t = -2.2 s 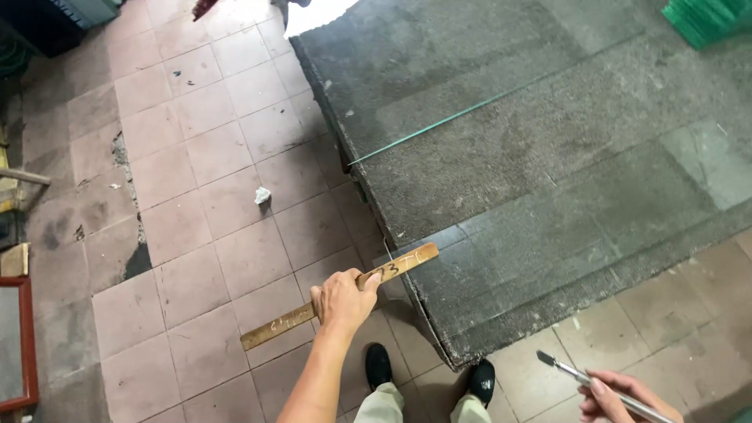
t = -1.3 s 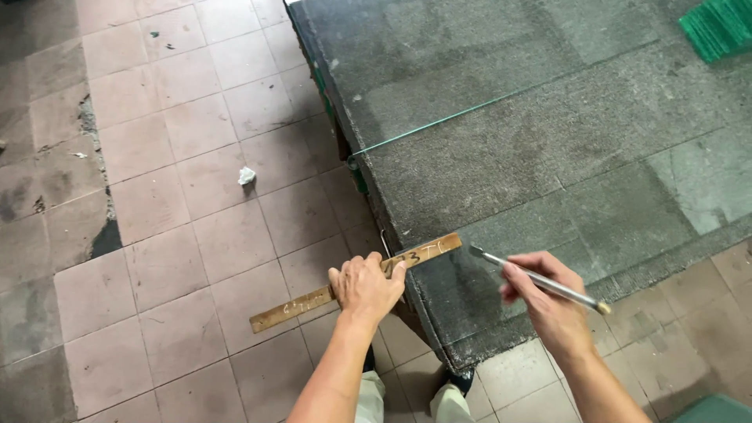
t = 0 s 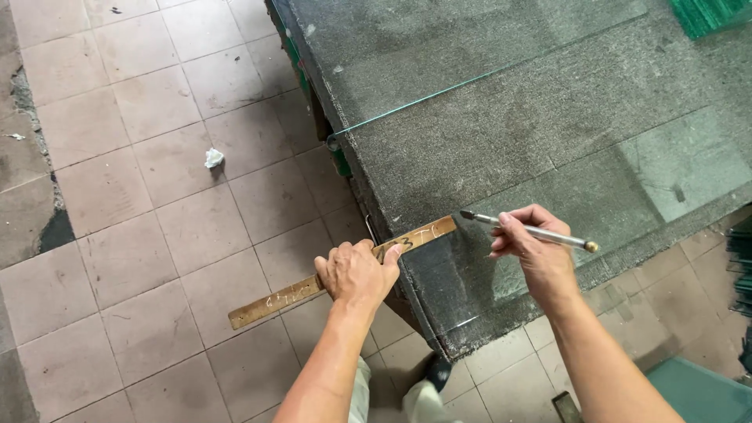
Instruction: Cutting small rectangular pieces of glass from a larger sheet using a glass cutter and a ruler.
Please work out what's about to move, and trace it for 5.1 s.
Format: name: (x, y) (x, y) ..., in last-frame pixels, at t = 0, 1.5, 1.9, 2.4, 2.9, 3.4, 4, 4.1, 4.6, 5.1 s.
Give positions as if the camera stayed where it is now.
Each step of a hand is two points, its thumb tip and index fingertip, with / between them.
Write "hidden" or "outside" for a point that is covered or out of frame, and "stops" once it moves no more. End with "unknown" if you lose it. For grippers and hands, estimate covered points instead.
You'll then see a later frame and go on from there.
wooden ruler: (342, 273) (384, 364) (410, 324) (283, 342) (414, 153) (326, 294) (337, 285) (338, 283) (338, 285) (388, 391)
metal glass cutter: (529, 230) (557, 359) (590, 323) (532, 290) (540, 298) (519, 287) (514, 255) (500, 252) (492, 259) (553, 373)
long clear glass strip: (570, 219) (570, 219) (570, 219) (562, 231) (547, 237) (554, 229) (549, 233) stops
left hand: (398, 248)/(371, 256) (443, 345)/(414, 340) (435, 293)/(410, 300) (313, 328)/(313, 329) (430, 157)/(410, 154) (353, 260)/(344, 277) (392, 261)/(364, 264) (393, 260)/(364, 262) (395, 266)/(368, 269) (440, 367)/(411, 369)
right hand: (501, 216)/(498, 223) (526, 331)/(538, 340) (578, 320)/(574, 292) (549, 294)/(537, 251) (545, 301)/(536, 251) (528, 293)/(524, 254) (482, 242)/(483, 246) (473, 240)/(478, 245) (468, 245)/(483, 252) (522, 349)/(536, 357)

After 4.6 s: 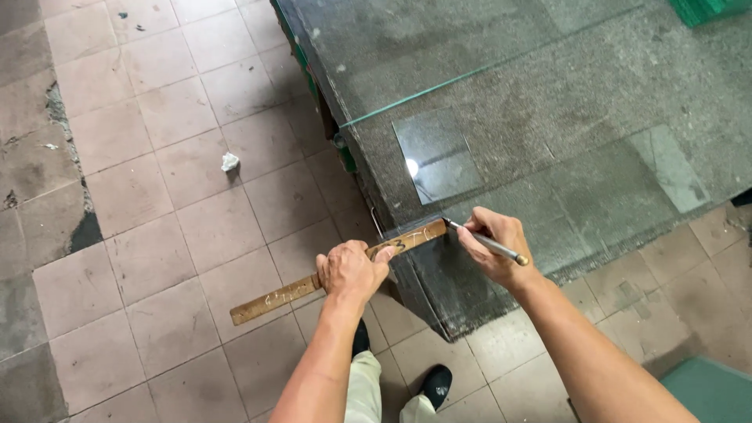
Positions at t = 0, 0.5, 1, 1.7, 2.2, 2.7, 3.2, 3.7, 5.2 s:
wooden ruler: (338, 271) (387, 372) (360, 315) (394, 157) (344, 284) (339, 279) (339, 277) (353, 312) (391, 177)
metal glass cutter: (486, 242) (550, 354) (542, 296) (514, 303) (506, 312) (520, 249) (490, 243) (512, 293) (529, 304)
long clear glass strip: (550, 223) (550, 223) (550, 223) (538, 232) (539, 237) (530, 239) (530, 239) (530, 239) (517, 248)
small rectangular glass piece: hidden hidden (393, 295) (439, 151) (436, 156) (436, 156) (436, 156) (436, 156) hidden
left hand: (393, 252)/(368, 256) (438, 348)/(410, 351) (379, 306)/(375, 308) (417, 156)/(391, 153) (383, 255)/(366, 269) (389, 253)/(367, 262) (390, 251)/(368, 261) (405, 289)/(383, 299) (415, 154)/(400, 160)
right hand: (462, 229)/(478, 236) (519, 330)/(533, 339) (557, 295)/(545, 248) (530, 307)/(523, 257) (518, 315)/(507, 270) (492, 237)/(493, 245) (462, 230)/(476, 238) (483, 274)/(499, 283) (542, 306)/(534, 256)

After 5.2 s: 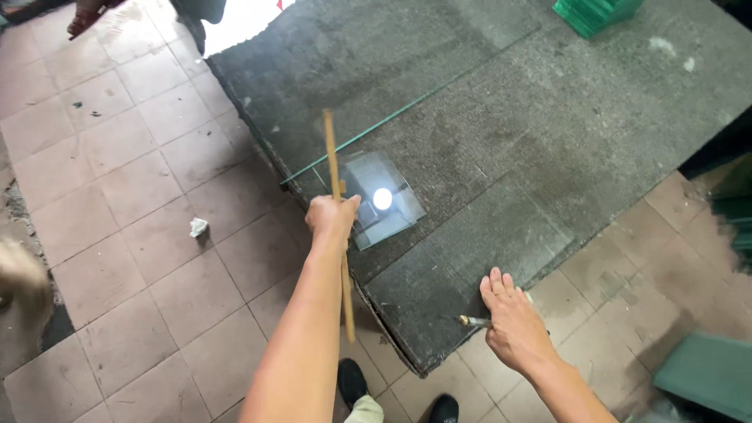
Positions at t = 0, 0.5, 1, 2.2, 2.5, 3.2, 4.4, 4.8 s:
wooden ruler: (340, 226) (308, 344) (309, 328) (315, 340) (338, 380) (373, 370) (306, 343) (311, 322)
metal glass cutter: (488, 323) (475, 343) (516, 287) (453, 290) (484, 337) (513, 316) (471, 343) (491, 305)
long clear glass strip: (470, 270) (474, 271) (456, 271) (456, 271) (456, 271) (456, 271) (448, 285) (432, 280)
small rectangular glass piece: hidden hidden hidden hidden hidden (389, 320) (381, 193) (381, 193)
left hand: (357, 201)/(345, 208) (337, 303)/(328, 322) (352, 296)/(336, 307) (360, 310)/(338, 313) (385, 349)/(365, 354) (389, 342)/(382, 344) (332, 300)/(325, 316) (354, 291)/(336, 300)
right hand: (500, 323)/(485, 276) (487, 343)/(468, 291) (474, 282)/(490, 300) (425, 278)/(440, 287) (454, 320)/(469, 329) (524, 317)/(508, 276) (486, 339)/(462, 290) (474, 306)/(473, 287)

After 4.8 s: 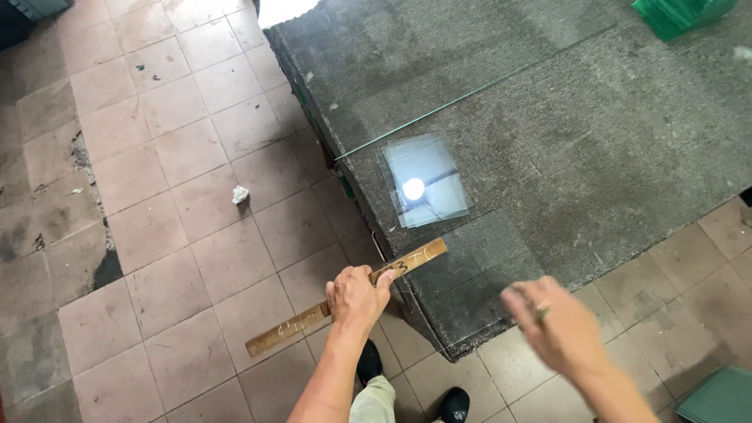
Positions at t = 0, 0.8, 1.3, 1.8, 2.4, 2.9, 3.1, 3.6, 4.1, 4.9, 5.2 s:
wooden ruler: (347, 297) (344, 293) (356, 329) (407, 398) (310, 336) (383, 196) (363, 247) (354, 291) (350, 286) stops
metal glass cutter: (532, 307) (483, 259) (507, 313) (589, 418) (517, 351) (511, 350) (505, 354) (495, 348) (517, 251) (492, 257) (493, 264)
long clear glass strip: (464, 276) (464, 276) (464, 276) (464, 276) (448, 284) stops
small rectangular glass piece: hidden hidden hidden hidden (351, 313) (416, 181) (426, 179) stops
left hand: (391, 273)/(373, 280) (391, 271)/(368, 271) (404, 311)/(384, 315) (443, 385)/(401, 372) (342, 324)/(341, 327) (409, 187)/(374, 185) (379, 224)/(367, 244) (402, 267)/(380, 273) (398, 267)/(378, 272) (397, 267)/(373, 263) (398, 272)/(374, 264)
right hand: (514, 305)/(514, 286) (456, 246)/(465, 254) (479, 292)/(491, 302) (554, 384)/(561, 382) (519, 353)/(498, 300) (516, 353)/(490, 297) (510, 358)/(484, 299) (505, 343)/(477, 299) (487, 235)/(485, 251) (466, 244)/(477, 252) (467, 253)/(483, 260)

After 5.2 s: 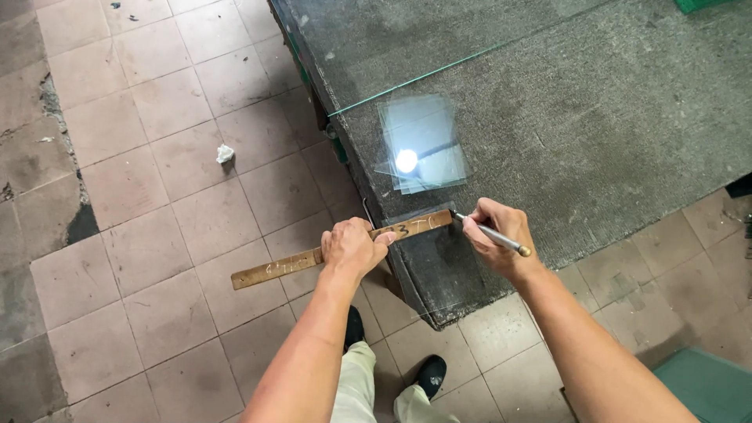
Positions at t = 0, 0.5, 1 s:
wooden ruler: (341, 249) (357, 299) (413, 365)
metal glass cutter: (490, 231) (515, 291) (579, 396)
left hand: (393, 237)/(367, 229) (408, 285)/(385, 278) (453, 346)/(407, 341)
right hand: (465, 219)/(481, 228) (487, 271)/(502, 282) (549, 367)/(555, 366)

